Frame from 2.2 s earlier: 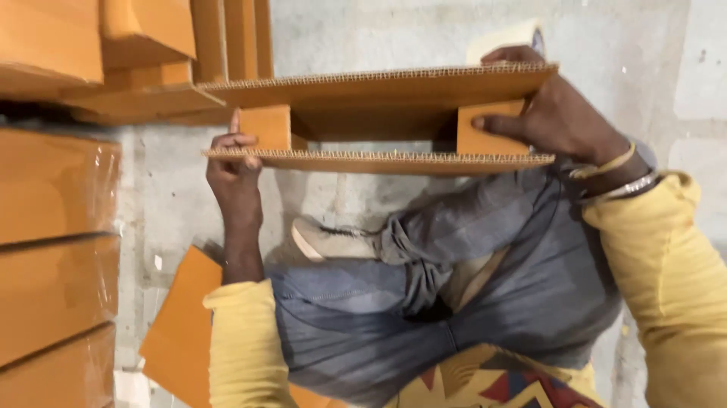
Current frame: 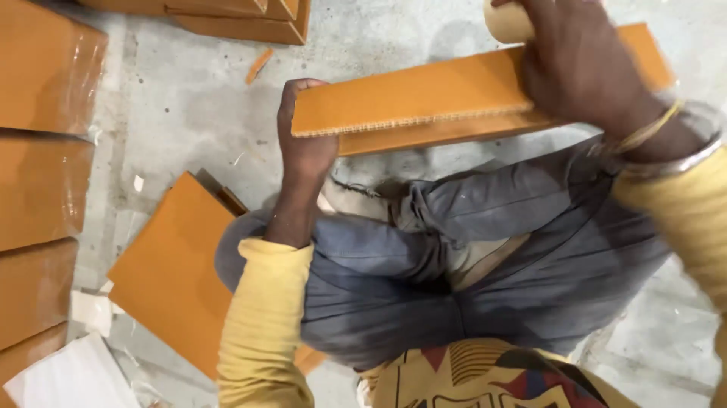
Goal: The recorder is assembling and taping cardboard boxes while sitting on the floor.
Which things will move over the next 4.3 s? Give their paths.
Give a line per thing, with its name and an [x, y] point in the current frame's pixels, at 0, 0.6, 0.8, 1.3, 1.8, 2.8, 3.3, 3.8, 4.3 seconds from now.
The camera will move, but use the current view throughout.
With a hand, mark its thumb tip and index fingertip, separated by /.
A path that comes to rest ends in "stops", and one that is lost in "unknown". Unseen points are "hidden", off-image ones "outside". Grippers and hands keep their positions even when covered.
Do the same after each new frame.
orange cardboard box: [477, 96] [453, 111] [453, 109] [418, 126] [448, 112] [421, 113] [426, 114] [423, 111] [440, 91]
roll of clear packing tape: hidden [543, 7] outside outside outside [597, 100] [585, 110] [575, 113] [544, 104]
left hand: [343, 112]/[328, 95] [427, 171]/[428, 62] [437, 162]/[429, 72] outside outside [502, 9]/[486, 1] outside [499, 25]/[479, 36] outside/[519, 12]

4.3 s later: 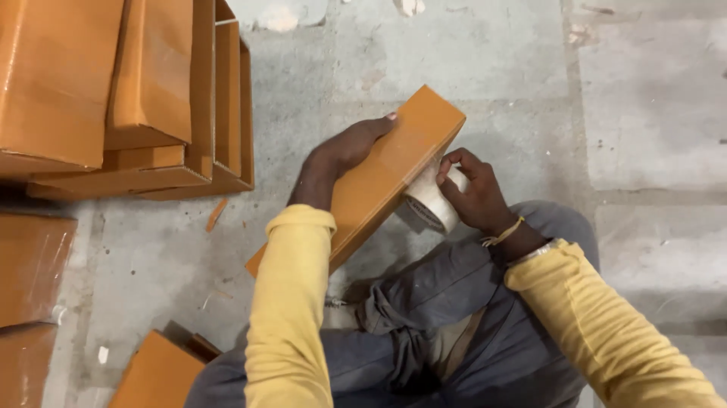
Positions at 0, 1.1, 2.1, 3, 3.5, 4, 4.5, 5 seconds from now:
orange cardboard box: [366, 187] [331, 192] [341, 195] [352, 157] [352, 157] [338, 156] [331, 172] [321, 156]
roll of clear packing tape: [436, 197] [431, 225] [435, 215] [412, 246] [332, 298] [328, 271] [346, 265] [360, 255]
left hand: [389, 116]/[403, 130] [440, 181]/[441, 180] [379, 110]/[346, 72] [425, 246]/[410, 199] [229, 190]/[229, 189] [258, 202]/[249, 192] [277, 204]/[276, 201] [353, 236]/[350, 231]
right hand: [439, 178]/[443, 173] [425, 190]/[426, 175] [441, 192]/[427, 182] [430, 216]/[403, 196] [331, 287]/[317, 232] [316, 241]/[331, 229] [336, 238]/[348, 224] [348, 247]/[344, 211]

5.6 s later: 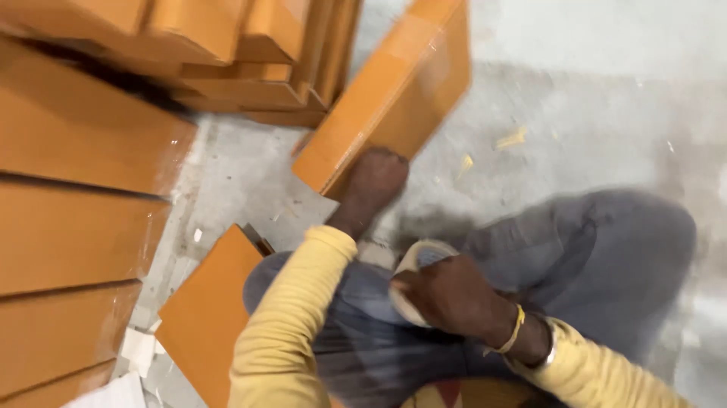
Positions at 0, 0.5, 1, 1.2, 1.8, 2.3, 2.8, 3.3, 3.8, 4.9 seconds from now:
orange cardboard box: [389, 96] [395, 93] [375, 92] [382, 81] outside hidden hidden hidden hidden hidden
roll of clear packing tape: [423, 281] [426, 245] [393, 173] [408, 179] [433, 168] [429, 170] [433, 174] [432, 168] [434, 128] [617, 141]
orange cardboard box: [210, 317] [210, 317] [210, 317] [210, 317] [210, 317] [210, 317] [267, 346] [261, 308] [93, 319] [497, 161]
left hand: [403, 172]/[400, 173] [356, 114]/[355, 83] [341, 121]/[339, 111] [384, 151]/[333, 88] outside [132, 135]/[103, 115] [242, 390]/[263, 406] [244, 355]/[232, 377] [133, 336]/[90, 356] [461, 132]/[459, 151]
right hand: [407, 271]/[405, 263] [418, 225]/[412, 218] [399, 159]/[404, 148] [408, 171]/[412, 157] [433, 158]/[438, 145] [426, 163]/[430, 150] [429, 166]/[432, 153] [427, 160]/[428, 146] [436, 119]/[434, 104] [530, 126]/[642, 109]

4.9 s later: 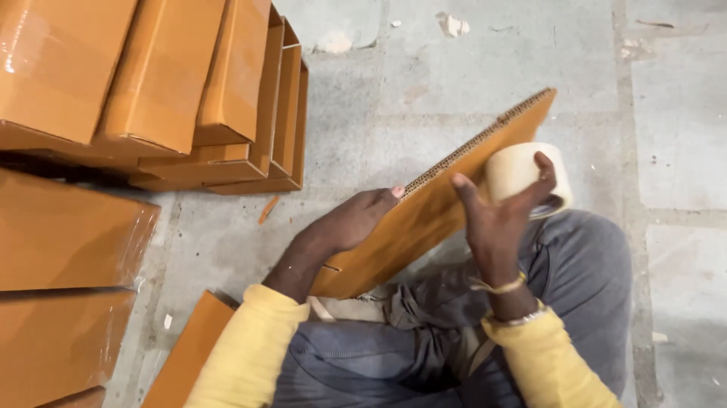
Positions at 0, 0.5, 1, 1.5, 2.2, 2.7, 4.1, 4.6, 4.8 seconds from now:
roll of clear packing tape: [527, 181] [534, 190] [512, 199] [530, 93] [485, 114] [498, 109] [522, 134] [509, 135] [513, 133]
orange cardboard box: [432, 210] [431, 202] [436, 173] [410, 178] [410, 194] [402, 180] [403, 188] [396, 189] [394, 196]
left hand: [397, 187]/[403, 201] [397, 190]/[388, 189] [416, 155]/[396, 156] [407, 161]/[383, 158] [409, 160]/[395, 154] [261, 182]/[282, 174] [275, 231]/[268, 182] [272, 210]/[273, 182] [285, 203]/[279, 197]
right hand: [454, 176]/[542, 153] [448, 179]/[531, 155] [444, 211]/[508, 175] [534, 105]/[542, 69] [467, 171]/[478, 117] [467, 171]/[479, 125] [536, 176]/[516, 120] [522, 204]/[508, 133] [506, 173]/[511, 133]

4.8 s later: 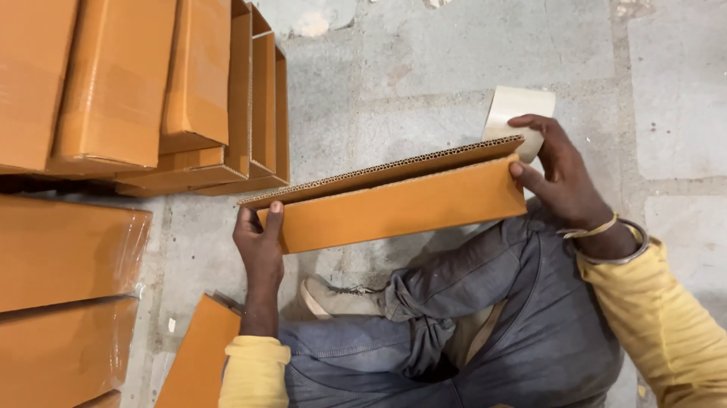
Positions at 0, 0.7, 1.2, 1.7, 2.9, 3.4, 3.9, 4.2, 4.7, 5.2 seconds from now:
roll of clear packing tape: [519, 120] [541, 104] [458, 30] [439, 131] [418, 96] [427, 136] [481, 206] [476, 205] [459, 179] [445, 191]
orange cardboard box: [389, 198] [394, 196] [407, 194] [404, 215] [393, 206] [394, 210] [404, 196] [404, 191] [391, 196] [370, 207]
left hand: [277, 206]/[271, 199] [298, 219]/[288, 205] [304, 216]/[300, 208] [307, 239]/[305, 217] [325, 84]/[340, 86] [422, 107]/[421, 104] [407, 117]/[399, 113] [421, 140]/[397, 126] [406, 114]/[421, 133] [435, 124]/[432, 111]
right hand: [511, 167]/[517, 119] [490, 154]/[503, 104] [455, 43]/[459, 24] [434, 170]/[417, 145] [409, 132]/[402, 96] [411, 133]/[425, 59] [476, 191]/[472, 170] [474, 172]/[483, 166] [461, 149]/[468, 148] [436, 162]/[441, 151]

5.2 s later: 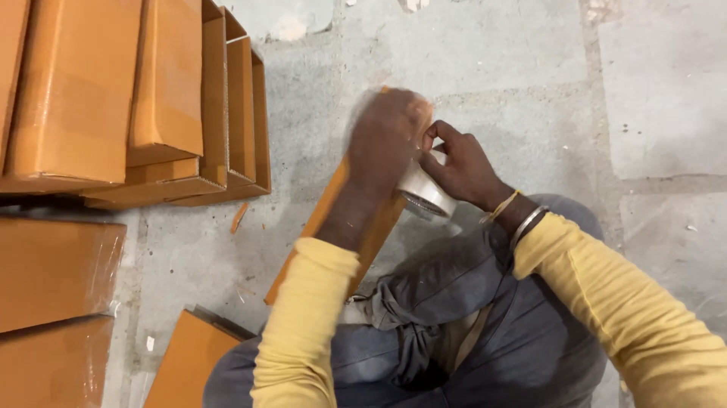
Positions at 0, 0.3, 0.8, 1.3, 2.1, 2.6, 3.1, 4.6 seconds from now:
roll of clear packing tape: [429, 187] [428, 185] [451, 212] [448, 280] [420, 164] [427, 224] [348, 294] [376, 269]
orange cardboard box: [352, 204] [335, 187] [339, 180] [348, 154] [365, 184] [354, 174] [354, 174] [329, 160]
left hand: [420, 117]/[416, 104] [457, 119]/[448, 139] [440, 169]/[439, 169] [436, 141]/[440, 142] [378, 110]/[387, 113] [404, 206]/[388, 154] [238, 209]/[248, 210] [360, 238]/[358, 235]
right hand: [420, 157]/[426, 145] [439, 155]/[431, 141] [433, 175]/[435, 176] [435, 275]/[428, 264] [429, 142]/[437, 139] [443, 199]/[424, 179] [342, 279]/[332, 242] [368, 243]/[364, 214]

